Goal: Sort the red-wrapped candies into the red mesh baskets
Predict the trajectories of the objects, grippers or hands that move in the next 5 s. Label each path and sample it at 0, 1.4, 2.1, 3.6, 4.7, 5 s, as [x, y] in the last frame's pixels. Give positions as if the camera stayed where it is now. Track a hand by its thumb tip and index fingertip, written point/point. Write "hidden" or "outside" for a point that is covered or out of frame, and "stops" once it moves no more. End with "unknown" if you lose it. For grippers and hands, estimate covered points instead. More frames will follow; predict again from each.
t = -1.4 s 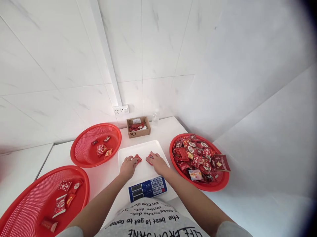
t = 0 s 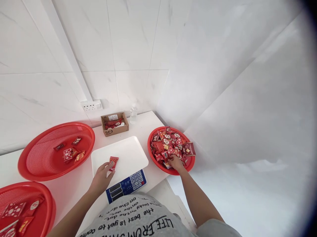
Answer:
red and yellow candy packet: hidden [165, 153] [128, 167] [127, 159] [130, 161] [132, 162]
left hand: [113, 170]/[114, 165] [126, 171]/[128, 165] [107, 168]/[108, 173] [116, 170]/[117, 160] [115, 168]/[117, 159] [110, 173]/[110, 167]
right hand: [170, 159]/[170, 157] [167, 150]/[165, 150] [131, 162]/[132, 158] [130, 165]/[123, 161] [135, 166]/[130, 160] [163, 156]/[164, 150]

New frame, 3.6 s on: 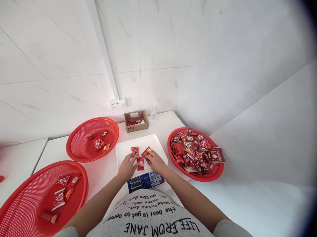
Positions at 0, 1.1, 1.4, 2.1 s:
red and yellow candy packet: [147, 154] [150, 156] [152, 158] [152, 158]
left hand: [137, 163]/[138, 154] [136, 161]/[138, 153] [132, 165]/[132, 159] [135, 167]/[136, 162]
right hand: [150, 161]/[144, 155] [154, 162]/[150, 156] [184, 157]/[185, 151] [188, 147]/[189, 148]

